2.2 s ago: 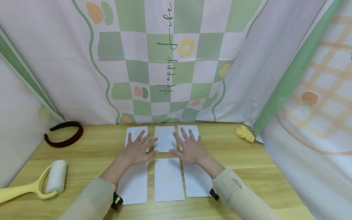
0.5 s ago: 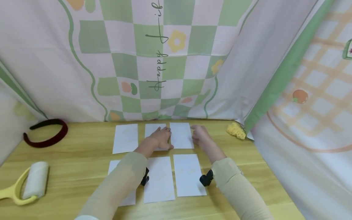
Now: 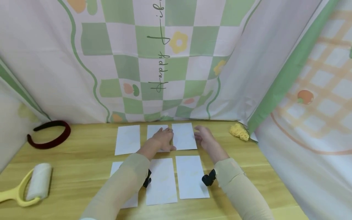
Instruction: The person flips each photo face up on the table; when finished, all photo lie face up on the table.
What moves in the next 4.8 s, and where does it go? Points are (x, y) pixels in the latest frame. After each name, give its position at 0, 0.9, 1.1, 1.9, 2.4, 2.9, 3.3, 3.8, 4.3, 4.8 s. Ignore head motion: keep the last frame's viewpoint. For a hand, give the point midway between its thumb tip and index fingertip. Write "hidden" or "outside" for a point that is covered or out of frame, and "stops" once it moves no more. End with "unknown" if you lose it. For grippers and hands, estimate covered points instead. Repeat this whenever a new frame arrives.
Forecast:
right hand: (203, 129) (200, 127) (197, 126) (189, 132) (193, 138) (196, 138) (196, 138) (185, 128) (179, 130) (177, 133)

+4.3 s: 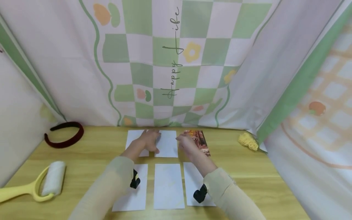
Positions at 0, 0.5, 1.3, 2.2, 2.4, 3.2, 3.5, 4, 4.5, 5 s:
right hand: (188, 135) (185, 138) (184, 136) (183, 136) (184, 135) (181, 136) (180, 135) (174, 133) (170, 142) (172, 146)

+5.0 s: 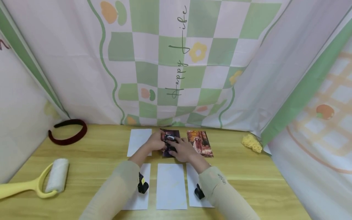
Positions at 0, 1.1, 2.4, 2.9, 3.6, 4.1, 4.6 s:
left hand: (172, 139) (173, 142) (141, 141) (142, 141) (147, 139) (152, 128) (143, 125)
right hand: (175, 146) (175, 146) (160, 135) (158, 135) (154, 136) (152, 132) (142, 140)

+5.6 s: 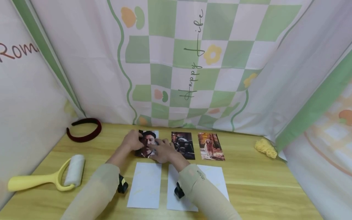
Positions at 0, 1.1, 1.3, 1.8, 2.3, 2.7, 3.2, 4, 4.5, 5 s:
photo of a purple sunset: (215, 183) (215, 183) (215, 183) (215, 183) (215, 183) (215, 183) (217, 189) (221, 185) (218, 184) (215, 183)
left hand: (150, 141) (156, 141) (167, 148) (206, 181) (213, 190) unknown
right hand: (156, 150) (169, 139) (185, 140) (218, 163) (229, 175) (230, 174) (234, 174) (230, 171) (224, 169) (216, 174)

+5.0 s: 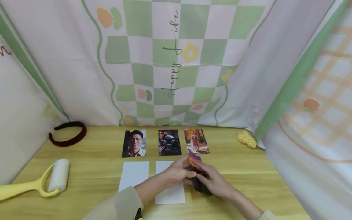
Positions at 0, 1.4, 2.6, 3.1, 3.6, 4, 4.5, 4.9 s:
photo of a red autumn forest: (170, 182) (170, 182) (170, 182) (170, 182) (170, 180) (172, 176) (171, 175) (171, 174)
left hand: (201, 164) (198, 171) (171, 176) (170, 179) (171, 179) (178, 168) (182, 157) (180, 156)
right hand: (201, 166) (209, 176) (182, 164) (190, 161) (187, 163) (184, 160) (182, 157) (178, 159)

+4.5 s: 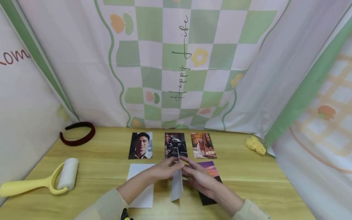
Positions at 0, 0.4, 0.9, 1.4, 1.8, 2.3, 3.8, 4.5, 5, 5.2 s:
left hand: (188, 161) (186, 159) (179, 161) (175, 166) (177, 173) (176, 175) (139, 182) stops
right hand: (188, 161) (184, 163) (180, 171) (180, 182) (181, 183) (182, 183) (154, 166) (160, 162) stops

